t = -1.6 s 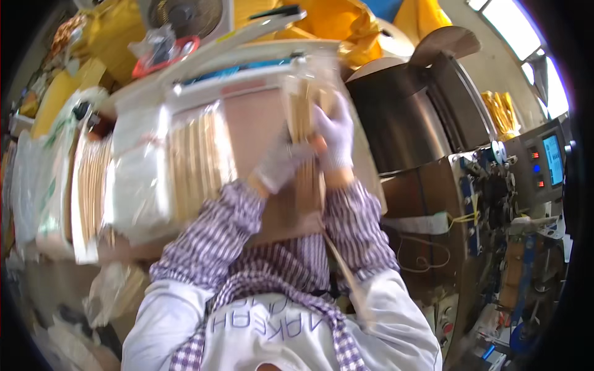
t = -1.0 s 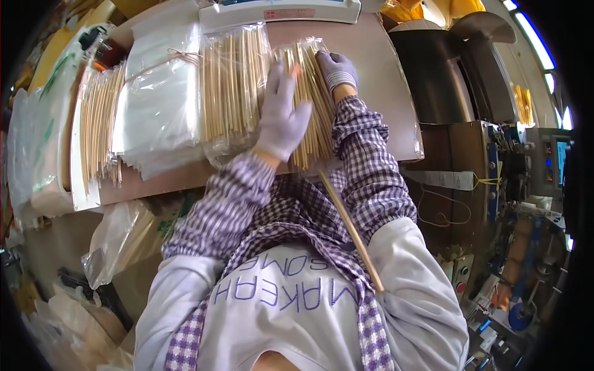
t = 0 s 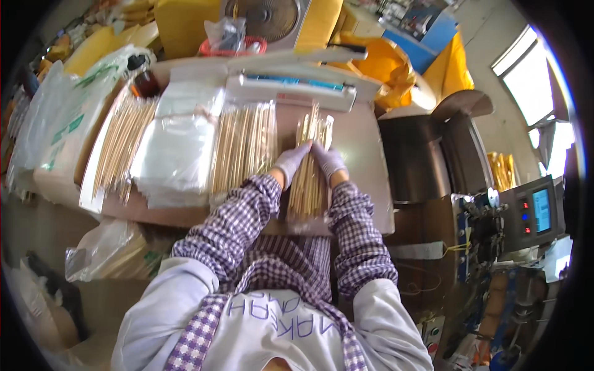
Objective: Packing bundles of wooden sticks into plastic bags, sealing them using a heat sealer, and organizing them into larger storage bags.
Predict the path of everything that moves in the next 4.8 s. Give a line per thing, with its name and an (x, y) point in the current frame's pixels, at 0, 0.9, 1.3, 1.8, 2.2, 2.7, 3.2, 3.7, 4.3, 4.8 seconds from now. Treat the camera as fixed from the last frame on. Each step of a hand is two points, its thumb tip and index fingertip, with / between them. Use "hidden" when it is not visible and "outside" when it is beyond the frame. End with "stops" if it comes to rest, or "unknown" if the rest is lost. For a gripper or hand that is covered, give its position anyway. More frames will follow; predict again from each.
bundle of wrapped wooden sticks: (309, 172) (298, 245) (277, 246) (268, 232) hidden hidden hidden hidden hidden hidden
small clear plastic bag of sticks: (243, 150) (243, 150) (250, 149) (265, 202) (305, 146) (290, 120) (281, 135) (306, 136) (299, 139) (299, 128)
left hand: (309, 141)/(307, 150) (297, 234)/(311, 220) (245, 195)/(247, 180) (273, 277)/(273, 268) (272, 106)/(283, 102) (244, 70)/(246, 69) (269, 162)/(250, 100) (295, 95)/(299, 99) (265, 119)/(278, 123) (215, 198)/(224, 194)
right hand: (310, 140)/(324, 151) (305, 203)/(294, 179) (279, 194)/(269, 186) (283, 273)/(287, 253) (338, 133)/(341, 114) (375, 98)/(367, 88) (339, 60)/(331, 58) (356, 45)/(361, 33) (340, 96)/(348, 73) (340, 86)/(346, 64)

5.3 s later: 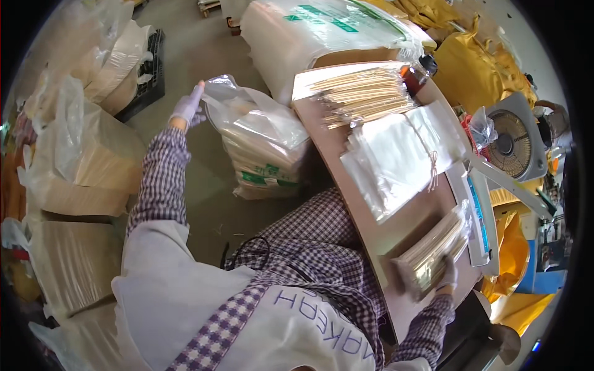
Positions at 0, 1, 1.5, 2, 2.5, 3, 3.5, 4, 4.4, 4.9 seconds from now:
small clear plastic bag of sticks: (432, 252) (245, 139) (248, 164) hidden hidden hidden hidden hidden hidden hidden
large clear storage bag with green print: (258, 139) (248, 160) (241, 150) (275, 130) hidden hidden hidden hidden hidden (295, 128)
bundle of wrapped wooden sticks: hidden hidden hidden hidden (456, 351) (426, 331) (495, 315) (461, 296) (412, 299) (403, 287)
left hand: (205, 83)/(202, 99) (206, 116)/(206, 130) (201, 125)/(198, 141) (216, 103)/(221, 109) (427, 289)/(425, 289) (449, 319)/(459, 299) (481, 312)/(483, 304) (422, 246)/(424, 250) (396, 255)/(389, 271) (393, 174)/(394, 162)
right hand: (447, 256)/(442, 254) (264, 141)/(266, 124) (254, 150)/(255, 140) (352, 135)/(357, 116) (434, 316)/(448, 313) (443, 342)/(440, 354) (484, 315)/(492, 307) (443, 287)/(481, 283) (425, 263)/(429, 243) (427, 270)/(420, 262)

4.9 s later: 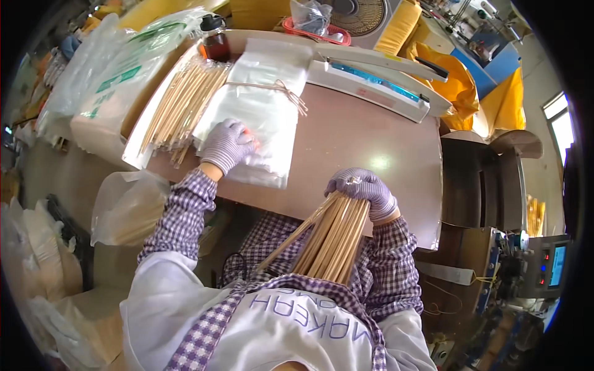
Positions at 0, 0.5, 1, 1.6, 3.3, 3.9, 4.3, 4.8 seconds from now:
bundle of wrapped wooden sticks: (334, 237) (323, 236) (315, 230) (318, 230) hidden hidden hidden hidden
small clear plastic bag of sticks: (260, 125) (258, 124) (293, 130) (298, 134) (366, 141) (336, 157) (342, 151) (337, 149)
left hand: (253, 140)/(244, 131) (257, 119)/(254, 121) (298, 172)/(295, 166) (308, 177)/(299, 168) (399, 206)/(397, 192) (328, 216)/(329, 211) (347, 222)/(348, 214) (331, 212)/(330, 205)
right hand: (353, 191)/(342, 188) (336, 180)/(323, 177) (305, 169)/(298, 172) (307, 164)/(298, 167) (356, 198)/(388, 175) (327, 260)/(319, 248) (317, 219)/(313, 211) (329, 222)/(327, 215)

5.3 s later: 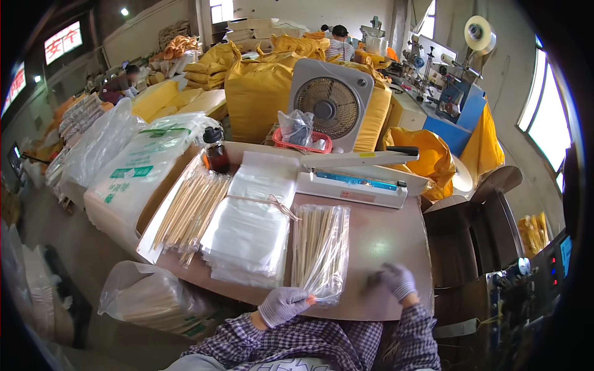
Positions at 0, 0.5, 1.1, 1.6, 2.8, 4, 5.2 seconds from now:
small clear plastic bag of sticks: (320, 252) (322, 253) (328, 255) (315, 248) (315, 248) (315, 288) (353, 235)
bundle of wrapped wooden sticks: hidden hidden hidden (433, 263) (358, 330) (321, 316) hidden
left hand: (312, 304)/(311, 299) (311, 295)/(314, 288) (339, 271)/(334, 251) (404, 260)/(402, 248) (365, 313)/(375, 317) (323, 347)/(331, 340) (336, 187)/(335, 185)
right hand: (383, 275)/(386, 270) (428, 265)/(439, 264) (432, 264)/(440, 268) (447, 259)/(461, 260) (388, 291)/(380, 269) (340, 330)/(350, 320) (421, 217)/(415, 212)

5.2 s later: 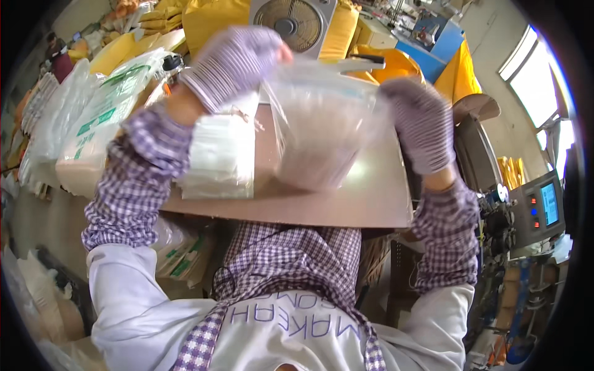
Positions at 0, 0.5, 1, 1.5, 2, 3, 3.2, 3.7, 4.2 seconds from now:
large clear storage bag with green print: (181, 246) (181, 246) (181, 246) (181, 246) (181, 246) (181, 246) (181, 246) (143, 247) (198, 233)
small clear plastic bag of sticks: (320, 130) (324, 132) (330, 145) (320, 145) (313, 138) (181, 165) (75, 165) (117, 231) (182, 231)
left hand: (289, 62)/(290, 62) (298, 121)/(288, 82) (321, 106)/(325, 110) (304, 107)/(307, 114) (295, 135)/(292, 137) (150, 250)/(123, 228) (79, 270)/(76, 282) (100, 272)/(110, 278) (132, 263)/(142, 273)
right hand: (387, 94)/(379, 87) (375, 71)/(369, 69) (378, 51)/(382, 34) (360, 94)/(365, 76) (359, 94)/(362, 74) (183, 183)/(178, 171) (64, 186)/(63, 174) (97, 222)/(87, 207) (152, 211)/(145, 203)

